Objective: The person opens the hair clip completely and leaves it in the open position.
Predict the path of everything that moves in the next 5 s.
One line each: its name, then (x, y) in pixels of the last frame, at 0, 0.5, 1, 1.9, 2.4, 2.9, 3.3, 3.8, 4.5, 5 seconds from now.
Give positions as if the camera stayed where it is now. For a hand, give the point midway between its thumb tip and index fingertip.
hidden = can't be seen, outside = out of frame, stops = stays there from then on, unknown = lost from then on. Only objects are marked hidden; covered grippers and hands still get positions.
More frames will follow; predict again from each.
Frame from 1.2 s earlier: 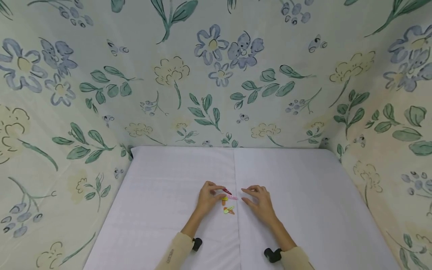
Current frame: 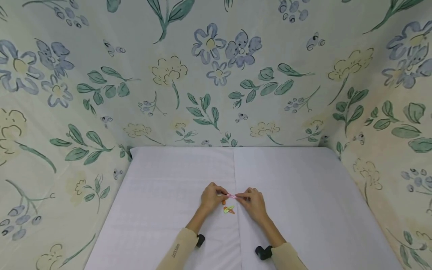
pink hair clip: (232, 197) (232, 196) (229, 192) (227, 189) (225, 188) (224, 185) (223, 181) (222, 178) (223, 175) (223, 174)
left hand: (231, 196) (231, 196) (229, 192) (226, 189) (224, 187) (224, 184) (222, 180) (221, 178) (222, 174) (222, 173)
right hand: (240, 198) (240, 198) (237, 194) (234, 191) (232, 190) (231, 185) (230, 182) (229, 178) (230, 175) (230, 174)

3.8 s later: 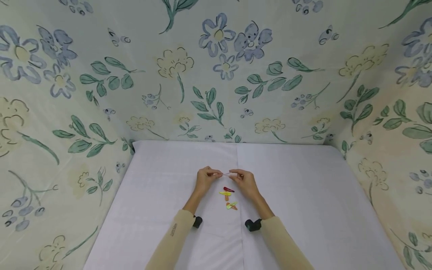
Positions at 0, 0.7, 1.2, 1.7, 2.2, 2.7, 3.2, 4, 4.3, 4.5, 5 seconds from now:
left hand: (225, 174) (226, 171) (226, 169) (225, 170) (225, 170) (223, 174) (225, 183) (229, 191) stops
right hand: (233, 175) (234, 172) (234, 171) (233, 171) (233, 171) (237, 173) (238, 180) (237, 192) stops

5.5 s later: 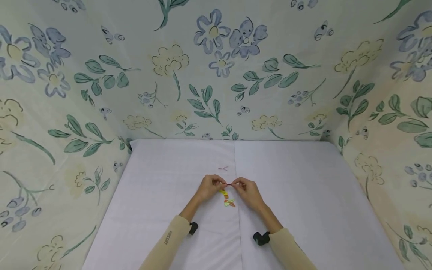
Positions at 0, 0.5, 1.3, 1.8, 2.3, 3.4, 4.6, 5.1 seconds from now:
dark red hair clip: (229, 184) (229, 183) (230, 180) (229, 180) (227, 180) (225, 179) (224, 175) (224, 173)
left hand: (230, 186) (229, 184) (230, 181) (229, 181) (227, 181) (225, 180) (223, 175) (223, 173)
right hand: (235, 185) (235, 184) (236, 182) (236, 181) (234, 182) (232, 180) (230, 177) (230, 174)

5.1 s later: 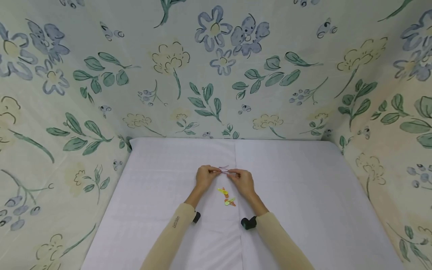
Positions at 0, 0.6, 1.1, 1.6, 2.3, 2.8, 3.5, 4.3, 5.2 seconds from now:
left hand: (224, 172) (224, 170) (223, 170) (223, 170) (222, 184) (224, 192) (225, 195) (225, 195) (224, 188)
right hand: (231, 174) (231, 173) (231, 172) (231, 173) (236, 181) (235, 193) (231, 198) (230, 196) (231, 190)

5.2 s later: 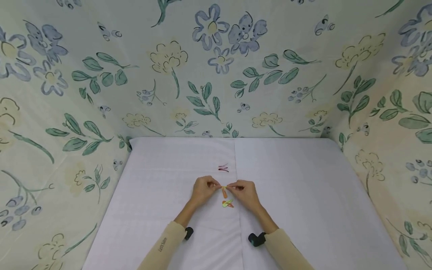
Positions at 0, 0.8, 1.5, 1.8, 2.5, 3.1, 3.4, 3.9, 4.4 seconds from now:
yellow hair clip: (224, 187) (224, 184) (223, 183) (223, 183) (224, 181) (222, 179) (223, 176) stops
left hand: (223, 187) (223, 183) (223, 182) (223, 182) (224, 181) (222, 179) (222, 176) stops
right hand: (230, 188) (230, 185) (230, 184) (230, 183) (231, 181) (230, 181) (230, 178) stops

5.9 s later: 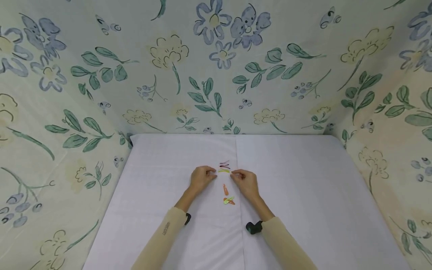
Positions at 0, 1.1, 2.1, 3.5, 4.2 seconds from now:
orange hair clip: (225, 190) (226, 191) (226, 187) (226, 185) (226, 181)
left hand: (219, 174) (227, 189) (226, 188) (226, 185) (225, 182)
right hand: (235, 175) (230, 194) (233, 189) (233, 186) (233, 182)

